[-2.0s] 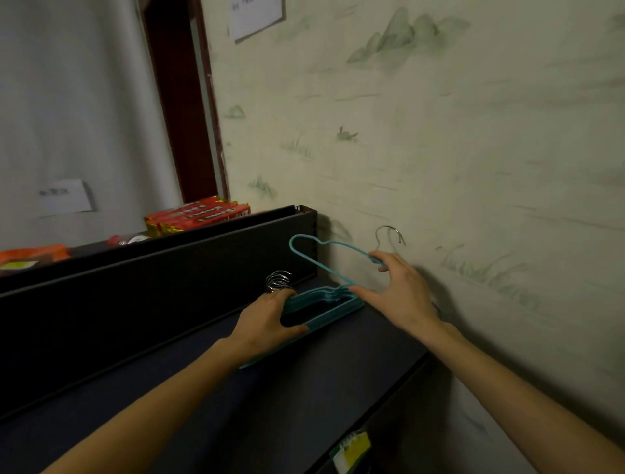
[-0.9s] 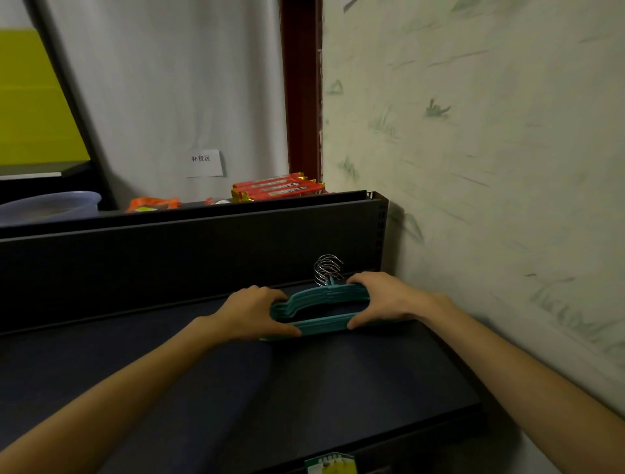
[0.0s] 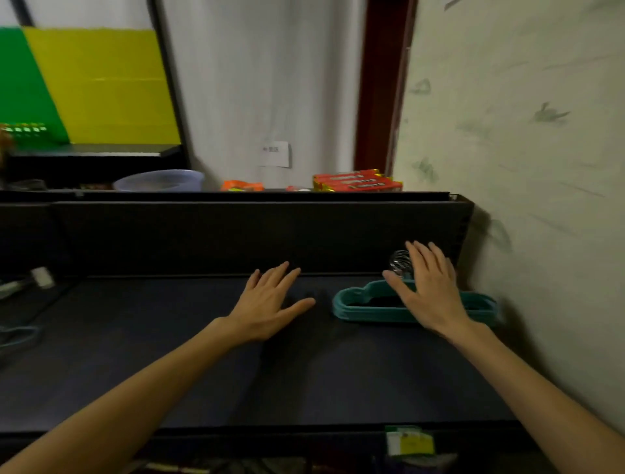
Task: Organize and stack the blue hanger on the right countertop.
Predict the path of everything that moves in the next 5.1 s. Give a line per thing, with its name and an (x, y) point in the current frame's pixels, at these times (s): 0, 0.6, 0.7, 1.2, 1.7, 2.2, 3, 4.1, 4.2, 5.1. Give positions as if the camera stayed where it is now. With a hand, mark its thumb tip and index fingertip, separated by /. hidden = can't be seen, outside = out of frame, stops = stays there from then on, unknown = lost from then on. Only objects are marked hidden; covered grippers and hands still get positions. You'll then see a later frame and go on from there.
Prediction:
teal hanger: hidden hidden hidden outside outside outside outside (137, 307) (191, 308) (416, 300)
teal hanger: hidden hidden hidden hidden hidden hidden outside (140, 427) (219, 441) (541, 273)
left hand: (310, 301)/(298, 266) outside outside outside outside outside outside (68, 352)/(102, 292) (126, 356)/(162, 296) (420, 313)/(431, 276)
right hand: (388, 272)/(408, 243) outside outside outside outside outside outside outside outside (519, 297)/(584, 264)

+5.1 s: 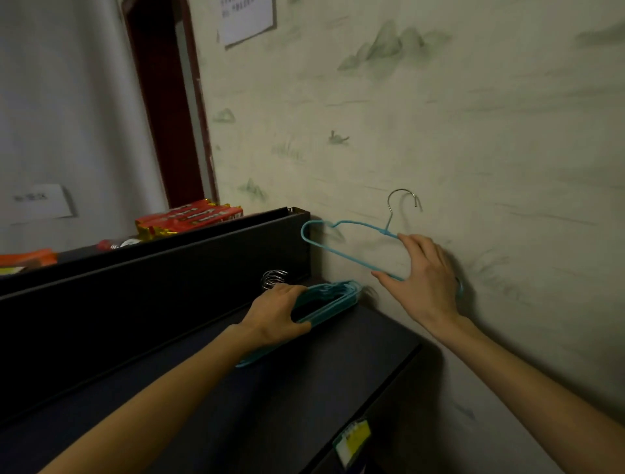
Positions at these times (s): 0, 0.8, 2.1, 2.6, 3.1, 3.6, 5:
stack of teal hangers: (308, 313) (290, 316) hidden hidden hidden hidden (294, 321)
teal hanger: (379, 252) (294, 308) hidden hidden hidden hidden hidden
left hand: (312, 320)/(306, 284) (289, 344)/(254, 316) unknown
right hand: (374, 274)/(397, 238) (318, 322)/(299, 280) unknown

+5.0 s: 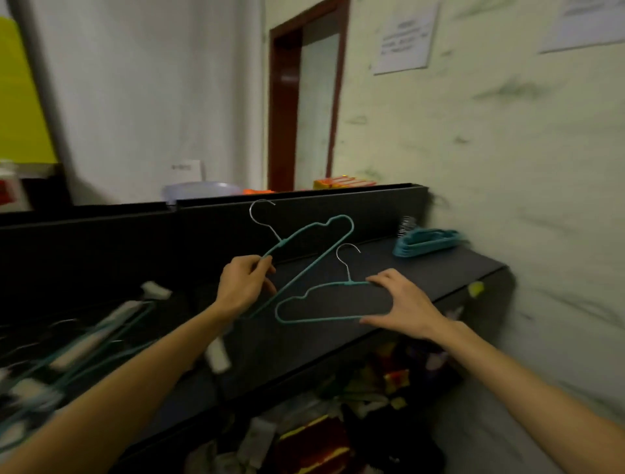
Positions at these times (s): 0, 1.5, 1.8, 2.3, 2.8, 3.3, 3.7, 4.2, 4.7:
teal hanger: (291, 262) (423, 240) hidden hidden hidden hidden hidden hidden hidden
teal hanger: (350, 302) (449, 226) (438, 228) (428, 234) hidden hidden hidden hidden hidden
left hand: (281, 257)/(286, 273) (417, 231)/(410, 244) (409, 216)/(408, 231) (409, 240)/(400, 242) (405, 244)/(400, 240) (407, 244)/(397, 246) (405, 245)/(399, 242) (413, 244)/(408, 243) (411, 239)/(405, 239)
right hand: (368, 317)/(373, 277) (461, 233)/(449, 216) (449, 235)/(434, 221) (445, 244)/(429, 228) (442, 237)/(440, 236) (446, 239)/(439, 236) (444, 239)/(439, 237) (447, 237)/(440, 234) (445, 231)/(443, 231)

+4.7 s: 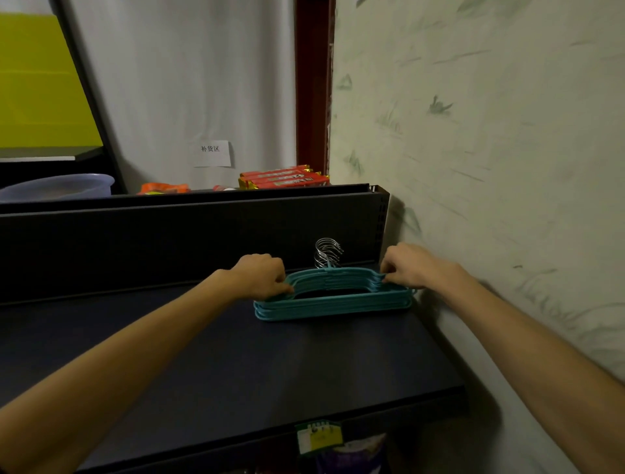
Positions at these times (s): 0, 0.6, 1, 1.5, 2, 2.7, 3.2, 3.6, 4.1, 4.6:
teal hanger: hidden hidden hidden outside outside outside outside (182, 305) (327, 284) (324, 287)
teal hanger: hidden hidden hidden outside outside outside (40, 446) (339, 451) (406, 339) (373, 299)
left hand: (293, 287)/(268, 289) (272, 272)/(252, 254) outside outside outside outside outside (139, 343)/(156, 290) (322, 299)/(315, 270) (310, 277)/(302, 268)
right hand: (383, 278)/(384, 276) (338, 261)/(349, 229) (16, 321)/(24, 280) outside outside outside outside outside/(311, 413) (368, 372)/(401, 297) (353, 319)/(361, 255)

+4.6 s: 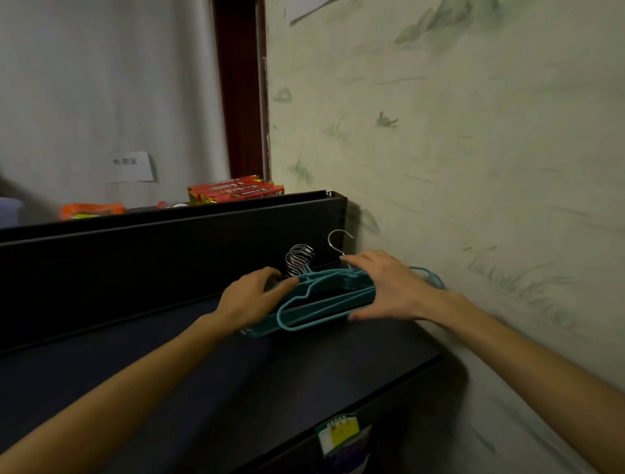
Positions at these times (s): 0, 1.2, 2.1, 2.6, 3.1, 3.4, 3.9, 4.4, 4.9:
teal hanger: (352, 295) (307, 289) hidden hidden hidden hidden hidden hidden hidden
left hand: (298, 283)/(282, 276) (276, 296)/(261, 293) (279, 292)/(260, 294) (276, 299)/(259, 298) (274, 304)/(258, 303) (269, 305)/(258, 299) (256, 312)/(241, 306) (246, 313)/(237, 309) (240, 314)/(235, 309)
right hand: (347, 315)/(341, 256) (327, 308)/(317, 271) (348, 281)/(359, 272) (353, 284)/(359, 281) (357, 287)/(353, 276) (355, 286)/(357, 278) (373, 284)/(378, 275) (372, 289)/(383, 286) (371, 290)/(382, 288)

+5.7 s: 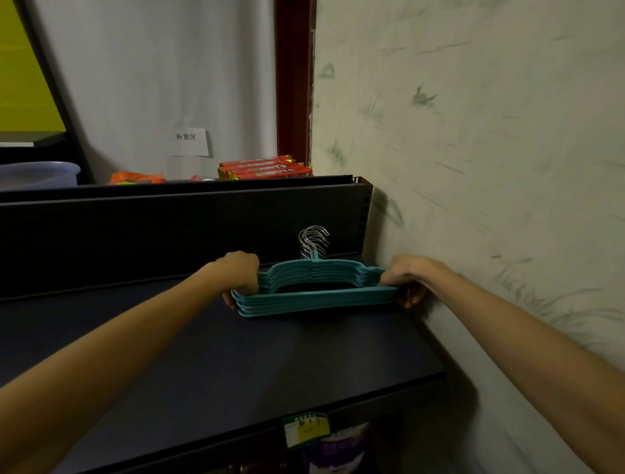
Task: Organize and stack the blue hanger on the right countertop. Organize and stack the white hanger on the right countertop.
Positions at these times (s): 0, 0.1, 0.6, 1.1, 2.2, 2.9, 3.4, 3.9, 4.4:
left hand: (245, 286)/(249, 278) (248, 285)/(251, 279) (252, 285)/(251, 281) (266, 293)/(260, 286) (173, 280)/(170, 264) outside outside outside outside
right hand: (388, 286)/(398, 289) (388, 287)/(395, 286) (388, 281)/(392, 278) (365, 285)/(375, 277) (263, 259)/(281, 218) outside outside outside outside

